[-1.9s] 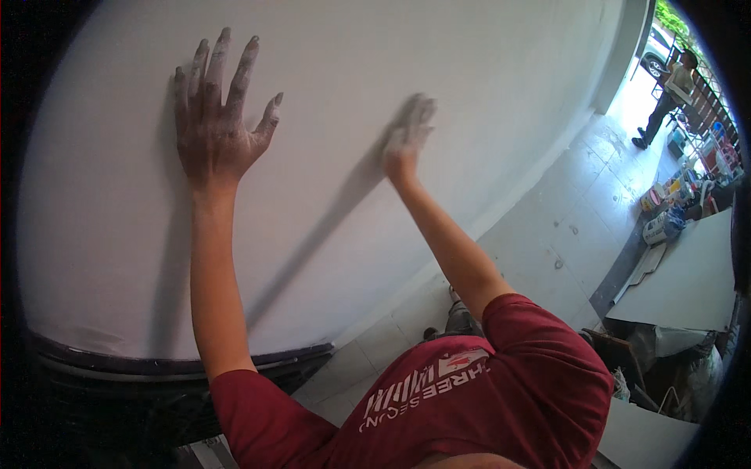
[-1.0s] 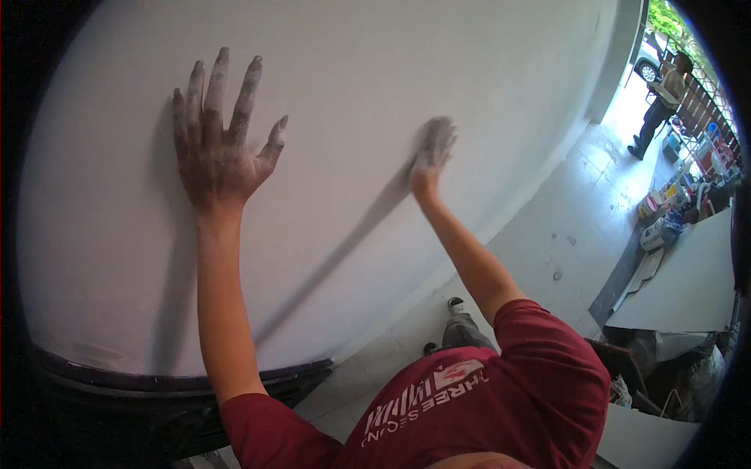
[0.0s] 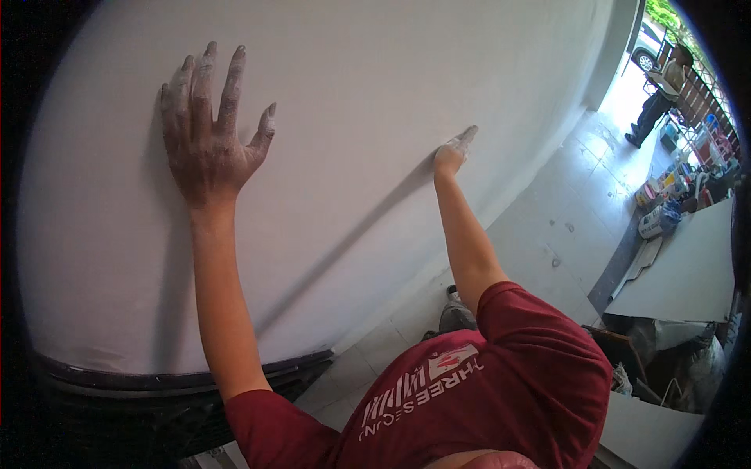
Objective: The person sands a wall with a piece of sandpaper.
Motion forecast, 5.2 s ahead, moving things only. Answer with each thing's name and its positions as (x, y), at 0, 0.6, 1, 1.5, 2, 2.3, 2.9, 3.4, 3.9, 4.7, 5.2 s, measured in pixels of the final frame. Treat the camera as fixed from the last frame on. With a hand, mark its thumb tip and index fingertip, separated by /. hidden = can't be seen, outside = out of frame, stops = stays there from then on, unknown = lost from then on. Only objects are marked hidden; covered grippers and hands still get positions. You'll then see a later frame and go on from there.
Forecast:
folded piece of sandpaper: (461, 140) (443, 128) (455, 127) (463, 129) (412, 120) (428, 103) (421, 93) (416, 118) (438, 113) (428, 112) (461, 116)
left hand: (267, 101)/(251, 52) (265, 97)/(247, 46) (262, 95)/(239, 45) (263, 95)/(234, 46) (270, 93)/(230, 46) (267, 97)/(227, 50) (263, 94)/(227, 50) (263, 95)/(228, 49) (269, 98)/(237, 49) (273, 99)/(245, 51) (282, 98)/(256, 49)
right hand: (455, 140)/(473, 126) (435, 133)/(451, 111) (450, 126)/(465, 111) (452, 124)/(474, 114) (413, 121)/(434, 97) (421, 101)/(441, 80) (417, 101)/(430, 73) (422, 128)/(443, 109) (426, 121)/(447, 100) (423, 120)/(444, 96) (451, 116)/(471, 102)

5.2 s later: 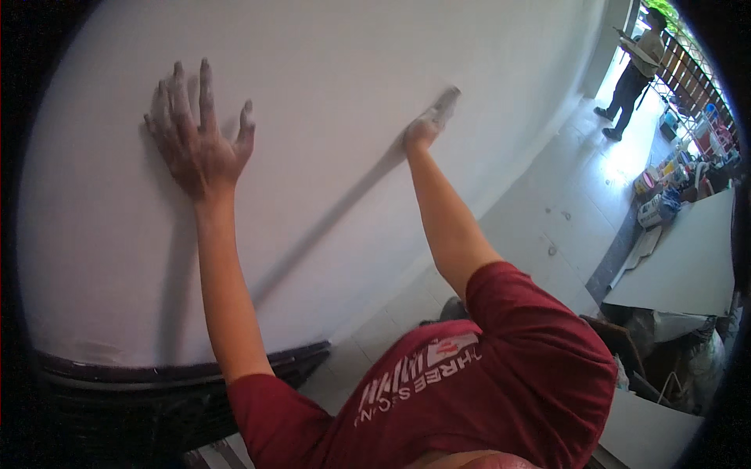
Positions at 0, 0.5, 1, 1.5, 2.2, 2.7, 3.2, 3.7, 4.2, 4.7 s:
folded piece of sandpaper: (441, 104) (529, 261) (531, 244) (455, 234) (402, 246) (392, 265) (401, 253) (414, 251) (432, 234) (441, 220)
left hand: (249, 102)/(218, 61) (376, 100)/(379, 65) (465, 209)/(464, 194) (445, 238)/(445, 232) (390, 252)/(401, 242) (400, 288)/(403, 272) (355, 278)/(359, 268) (413, 252)/(410, 235) (422, 230)/(420, 213) (459, 226)/(437, 203)
right hand: (431, 105)/(451, 90) (527, 247)/(521, 257) (538, 240)/(525, 234) (458, 229)/(452, 232) (400, 273)/(403, 243) (384, 290)/(384, 257) (400, 269)/(398, 245) (414, 261)/(402, 250) (437, 247)/(425, 240) (451, 241)/(441, 217)

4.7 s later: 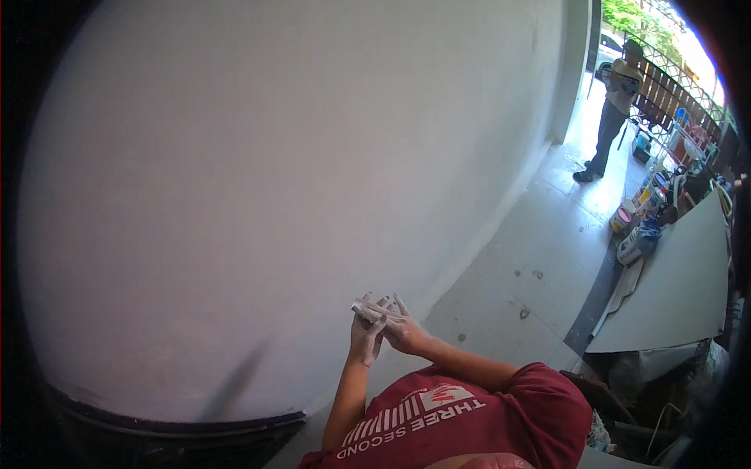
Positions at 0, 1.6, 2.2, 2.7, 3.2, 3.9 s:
folded piece of sandpaper: (370, 312) (366, 354) (365, 379) (334, 376) (376, 381) (379, 394)
left hand: (384, 318)/(369, 295) (377, 369)/(372, 362) (378, 389)/(375, 374) (349, 385)/(340, 376) (359, 383)/(374, 378) (362, 374)/(381, 377)
right hand: (382, 330)/(367, 310) (368, 369)/(362, 354) (362, 396)/(354, 377) (335, 383)/(325, 374) (377, 383)/(372, 373) (375, 398)/(368, 389)

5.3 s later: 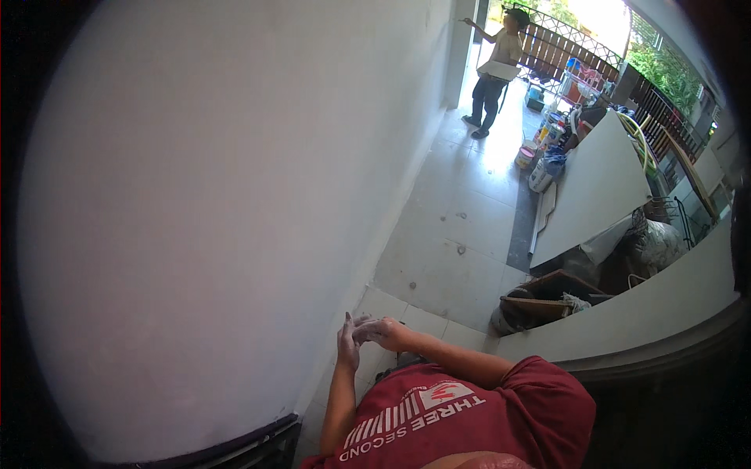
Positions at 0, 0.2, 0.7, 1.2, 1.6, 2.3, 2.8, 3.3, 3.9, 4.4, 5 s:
folded piece of sandpaper: (368, 331) (363, 332) (362, 328) (362, 327) (367, 319) (344, 198) (227, 57) (210, 44) (147, 115) (152, 66) (169, 124)
left hand: (344, 315)/(365, 316) (342, 317)/(352, 312) (343, 324)/(350, 317) (343, 325)/(351, 319) (347, 316)/(355, 314) (277, 259)/(283, 263) (88, 148)/(63, 125) (95, 149)/(61, 130) (96, 148)/(65, 126) (103, 155)/(75, 128) (112, 157)/(93, 121)
right hand: (367, 337)/(355, 334) (360, 336)/(350, 331) (366, 331)/(358, 326) (368, 329)/(361, 324) (371, 320)/(363, 315) (349, 196)/(334, 190) (222, 84)/(218, 51) (211, 64)/(201, 34) (163, 118)/(139, 103) (164, 98)/(146, 77) (183, 133)/(161, 120)

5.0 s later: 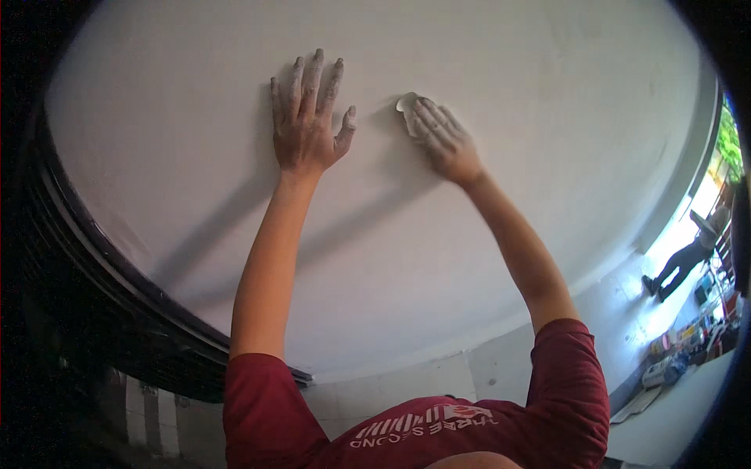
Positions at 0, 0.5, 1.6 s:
folded piece of sandpaper: (414, 115) (402, 75) (452, 72)
right hand: (423, 133)/(409, 108) (410, 96)/(401, 69) (462, 91)/(456, 73)

